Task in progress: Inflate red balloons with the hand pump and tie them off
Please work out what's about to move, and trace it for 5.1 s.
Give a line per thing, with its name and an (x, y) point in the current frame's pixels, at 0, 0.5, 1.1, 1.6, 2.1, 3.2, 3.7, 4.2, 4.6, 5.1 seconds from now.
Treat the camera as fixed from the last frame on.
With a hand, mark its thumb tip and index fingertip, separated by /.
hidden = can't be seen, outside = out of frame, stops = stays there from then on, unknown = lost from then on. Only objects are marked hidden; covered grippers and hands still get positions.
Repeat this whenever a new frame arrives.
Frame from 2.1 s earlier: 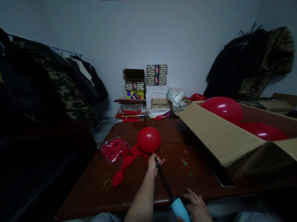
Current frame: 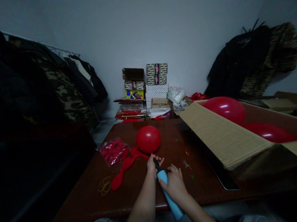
blue and black hand pump: (168, 191) (180, 208) (175, 201) (171, 196) (184, 221) (171, 200) outside (170, 194) (172, 200) (185, 221)
right hand: (162, 179)/(166, 177) (177, 213)/(180, 202) (172, 198)/(175, 193) (165, 187)/(169, 183) outside/(184, 217) (166, 194)/(170, 189) outside/(185, 220) (163, 183)/(167, 179) (167, 192)/(171, 187) outside/(186, 218)

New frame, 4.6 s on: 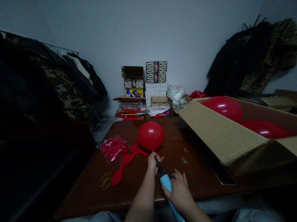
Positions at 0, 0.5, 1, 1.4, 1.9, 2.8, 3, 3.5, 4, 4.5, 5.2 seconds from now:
blue and black hand pump: (169, 194) (182, 214) (169, 191) (169, 191) (183, 215) (168, 189) (170, 193) (184, 216) (172, 195) (169, 191) (182, 214)
right hand: (165, 187)/(169, 181) (180, 221)/(182, 211) (163, 179)/(166, 176) (163, 182)/(167, 180) (181, 221)/(183, 211) (162, 176)/(166, 172) (164, 182)/(168, 179) (181, 220)/(184, 212) (166, 183)/(169, 181) (162, 183)/(167, 177) outside/(183, 212)

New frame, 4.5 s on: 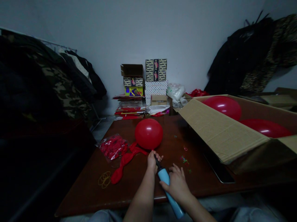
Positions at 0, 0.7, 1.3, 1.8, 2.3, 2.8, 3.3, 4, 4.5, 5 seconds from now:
blue and black hand pump: (168, 189) (182, 213) (168, 187) (173, 198) (181, 214) (170, 189) (170, 192) (181, 213) (168, 185) (173, 196)
right hand: (162, 182)/(167, 176) (179, 221)/(183, 211) (160, 176)/(165, 170) (170, 200)/(174, 190) (179, 220)/(183, 211) (162, 178)/(166, 174) (165, 189)/(170, 182) (179, 221)/(182, 212) (162, 176)/(166, 174) (171, 201)/(174, 192)

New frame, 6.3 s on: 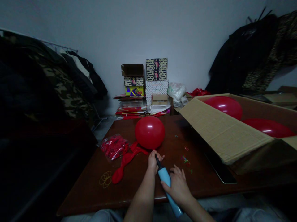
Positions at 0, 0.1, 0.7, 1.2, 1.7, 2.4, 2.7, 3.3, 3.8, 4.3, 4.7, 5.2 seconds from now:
blue and black hand pump: (168, 188) (169, 191) (186, 216) (171, 192) (169, 190) (184, 213) (179, 207) (168, 188) (181, 207) (181, 207) (169, 184) (171, 191)
right hand: (164, 181)/(168, 176) (165, 185)/(169, 178) outside/(188, 219) (166, 185)/(170, 181) (165, 186)/(170, 180) outside/(187, 217) (178, 214)/(180, 204) (163, 178)/(167, 173) (180, 218)/(182, 204) (179, 214)/(181, 204) (164, 177)/(168, 176) (170, 197)/(174, 188)

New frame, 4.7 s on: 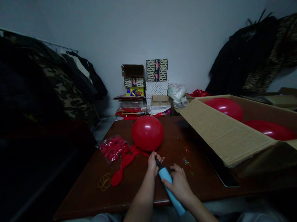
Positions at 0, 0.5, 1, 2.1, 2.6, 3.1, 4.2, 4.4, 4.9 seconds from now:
blue and black hand pump: (170, 187) (172, 195) (188, 220) (171, 193) (187, 218) (179, 209) (186, 217) (189, 220) (174, 198)
right hand: (165, 180)/(169, 179) (171, 201)/(175, 192) (197, 220)/outside (168, 192)/(172, 186) (195, 220)/outside (179, 219)/(181, 208) outside/(187, 214) outside (172, 197)/(175, 193)

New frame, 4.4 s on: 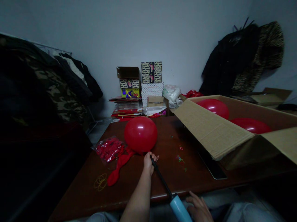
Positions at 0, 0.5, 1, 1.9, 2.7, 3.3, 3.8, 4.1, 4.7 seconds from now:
blue and black hand pump: (181, 212) (167, 192) (163, 186) (177, 210) (164, 188) (182, 212) (170, 194) (163, 184) (178, 209)
right hand: outside/(184, 217) (165, 192)/(169, 188) (160, 184)/(165, 177) (179, 218)/(181, 215) (160, 185)/(165, 180) (189, 215)/(187, 219) (168, 198)/(171, 193) (159, 178)/(163, 175) (183, 217)/(181, 211)

